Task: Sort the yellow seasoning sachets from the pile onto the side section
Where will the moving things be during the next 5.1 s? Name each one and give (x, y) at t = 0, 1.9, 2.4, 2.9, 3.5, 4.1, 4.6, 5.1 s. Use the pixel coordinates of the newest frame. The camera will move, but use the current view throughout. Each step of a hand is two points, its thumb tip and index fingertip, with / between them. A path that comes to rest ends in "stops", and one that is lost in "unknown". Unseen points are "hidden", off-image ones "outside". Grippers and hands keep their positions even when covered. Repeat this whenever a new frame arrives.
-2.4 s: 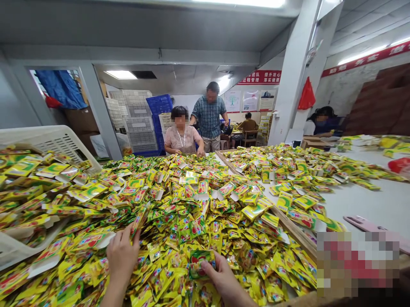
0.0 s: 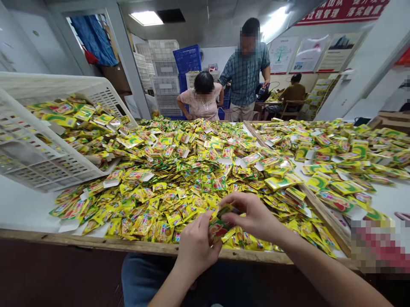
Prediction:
small yellow-green carton: (218, 226) hidden (211, 236) hidden hidden hidden hidden hidden
green and yellow sachet bunch: hidden hidden hidden hidden hidden (217, 202) (215, 214) (216, 216)

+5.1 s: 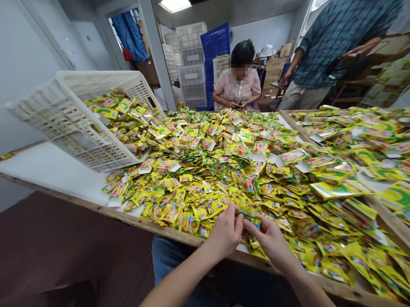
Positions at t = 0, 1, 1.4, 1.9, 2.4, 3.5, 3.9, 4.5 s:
green and yellow sachet bunch: (247, 218) (282, 222) (259, 229) (256, 227) hidden hidden hidden hidden
small yellow-green carton: hidden (224, 215) (232, 228) (237, 236) (234, 232) (279, 233) hidden hidden
left hand: (238, 214)/(241, 214) (223, 222)/(219, 202) (233, 230)/(225, 211) (239, 240)/(235, 221) (239, 238)/(230, 217) (242, 228)/(236, 212) (244, 229)/(240, 223) (244, 201)/(246, 196)
right hand: (243, 224)/(240, 219) (276, 223)/(275, 213) (258, 228)/(249, 219) (252, 230)/(247, 224) (242, 236)/(237, 227) (297, 228)/(295, 222) (321, 169)/(320, 165) (296, 170)/(293, 174)

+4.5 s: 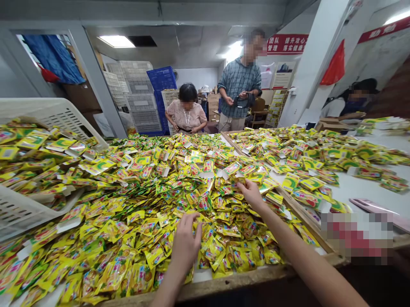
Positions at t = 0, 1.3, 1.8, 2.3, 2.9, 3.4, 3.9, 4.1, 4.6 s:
green and yellow sachet bunch: (240, 182) (240, 200) (233, 200) (241, 196) (226, 206) (238, 202) (219, 223) (216, 222) (208, 224)
small yellow-green carton: hidden hidden hidden hidden (210, 187) (210, 222) (207, 237) (207, 239) (204, 239)
left hand: (199, 223)/(201, 217) (209, 199)/(212, 199) (220, 193)/(224, 200) (215, 181)/(211, 177) (212, 191)/(201, 177) (207, 236)/(202, 210) (206, 243)/(205, 223) (205, 246)/(201, 224) (203, 245)/(197, 224)
right hand: (233, 181)/(233, 184) (234, 197)/(234, 200) (236, 198)/(234, 198) (237, 194)/(236, 194) (226, 211)/(220, 203) (232, 206)/(230, 204) (215, 231)/(211, 225) (211, 226)/(210, 227) (204, 232)/(205, 224)

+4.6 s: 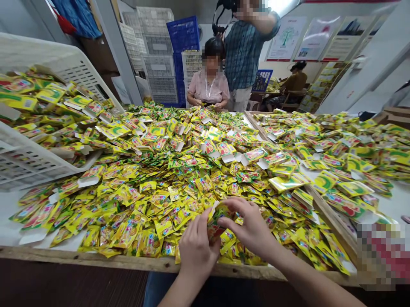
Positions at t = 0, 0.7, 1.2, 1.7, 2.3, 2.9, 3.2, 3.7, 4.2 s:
small yellow-green carton: (215, 225) (219, 222) (217, 226) (218, 225) (350, 151) hidden hidden hidden hidden
green and yellow sachet bunch: hidden hidden hidden hidden hidden hidden (233, 169) (245, 171) (254, 188)
left hand: (213, 230)/(210, 208) (220, 226)/(215, 206) (217, 225)/(207, 213) (215, 226)/(207, 220) (209, 216)/(203, 203) (212, 214)/(212, 213) (220, 172)/(224, 171) (227, 153)/(231, 147) (239, 209)/(226, 192)
right hand: (217, 219)/(219, 210) (217, 231)/(217, 233) (225, 230)/(214, 230) (226, 225)/(222, 226) (338, 159)/(400, 160) (235, 172)/(236, 170) (229, 174)/(230, 171) (243, 175)/(244, 177) (250, 192)/(264, 169)

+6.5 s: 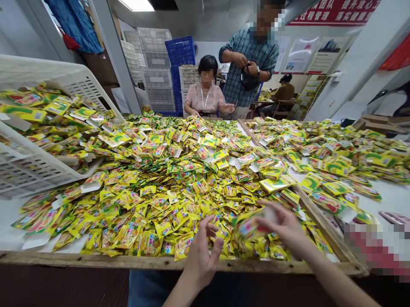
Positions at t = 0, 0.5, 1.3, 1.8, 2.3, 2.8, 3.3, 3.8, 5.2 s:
green and yellow sachet bunch: hidden hidden hidden hidden (237, 177) (250, 181) (259, 193) (247, 208) hidden
small yellow-green carton: hidden hidden hidden hidden hidden hidden (219, 203) (231, 227) (226, 225)
left hand: (218, 236)/(213, 220) (211, 230)/(211, 221) (212, 233)/(215, 226) (213, 233)/(215, 226) (206, 159)/(213, 157) (207, 150)/(210, 150) (234, 215)/(217, 189) (235, 227)/(226, 207) (233, 235)/(220, 210)
right hand: (260, 215)/(258, 202) (244, 176)/(244, 174) (238, 179)/(238, 177) (231, 178)/(231, 176) (238, 182)/(234, 175) (250, 180)/(246, 180) (262, 197)/(257, 195) (248, 209)/(248, 212) (235, 224)/(229, 222)

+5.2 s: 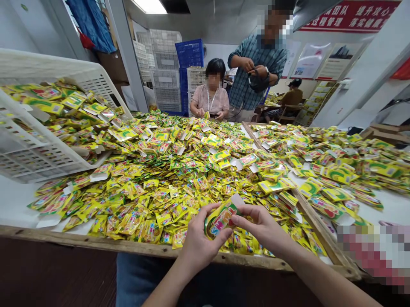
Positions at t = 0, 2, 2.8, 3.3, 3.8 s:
green and yellow sachet bunch: hidden hidden (256, 180) (229, 197) (260, 182)
left hand: (228, 228)/(217, 205) (197, 214)/(204, 211) (191, 168)/(193, 168) (220, 208)/(230, 205) (232, 158)/(231, 153)
right hand: (230, 217)/(225, 216) (240, 195)/(234, 187) (251, 177)/(251, 181) (235, 191)/(232, 197) (261, 180)/(262, 182)

